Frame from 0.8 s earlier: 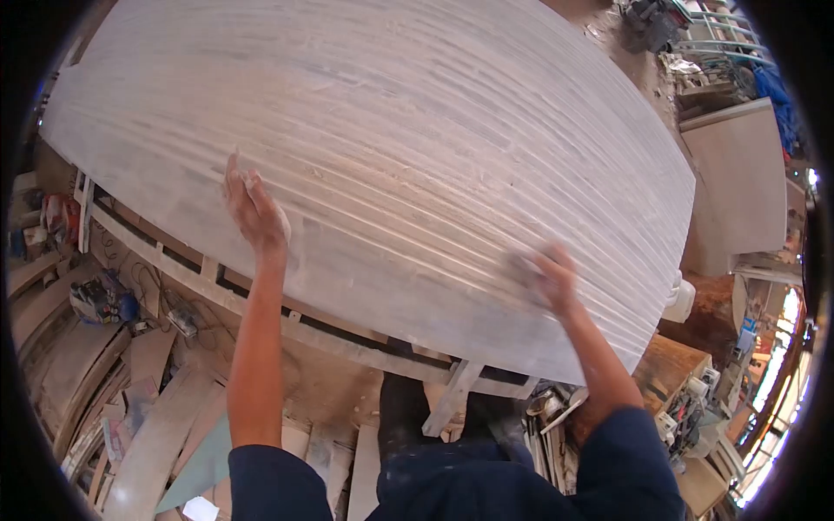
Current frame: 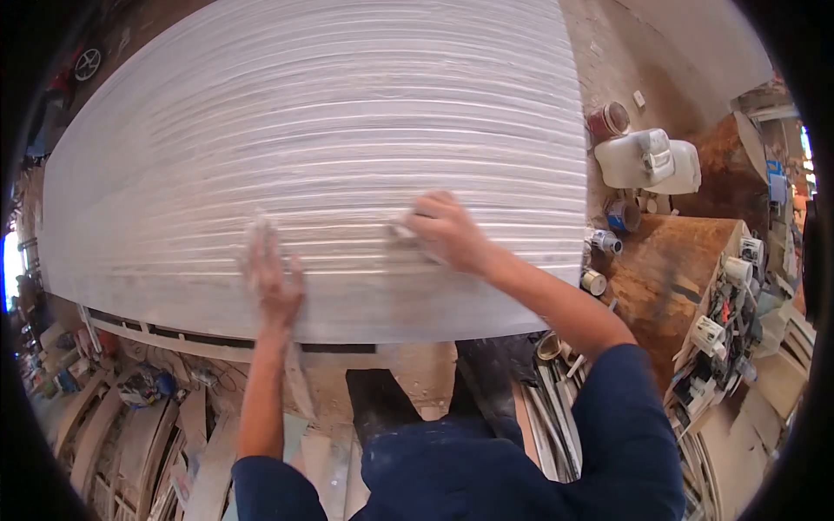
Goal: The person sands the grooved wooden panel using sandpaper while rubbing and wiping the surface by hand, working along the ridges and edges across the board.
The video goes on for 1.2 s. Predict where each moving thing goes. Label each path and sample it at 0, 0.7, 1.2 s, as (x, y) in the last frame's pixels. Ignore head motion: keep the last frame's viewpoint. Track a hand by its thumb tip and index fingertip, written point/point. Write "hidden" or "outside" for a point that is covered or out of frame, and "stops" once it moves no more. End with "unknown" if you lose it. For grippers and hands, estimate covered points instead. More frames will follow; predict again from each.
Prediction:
folded piece of sandpaper: (408, 232) (579, 230) (297, 230)
left hand: (292, 258)/(277, 225) (400, 267)/(398, 235) (171, 266)/(158, 253)
right hand: (416, 237)/(406, 226) (582, 236)/(579, 223) (307, 239)/(289, 230)

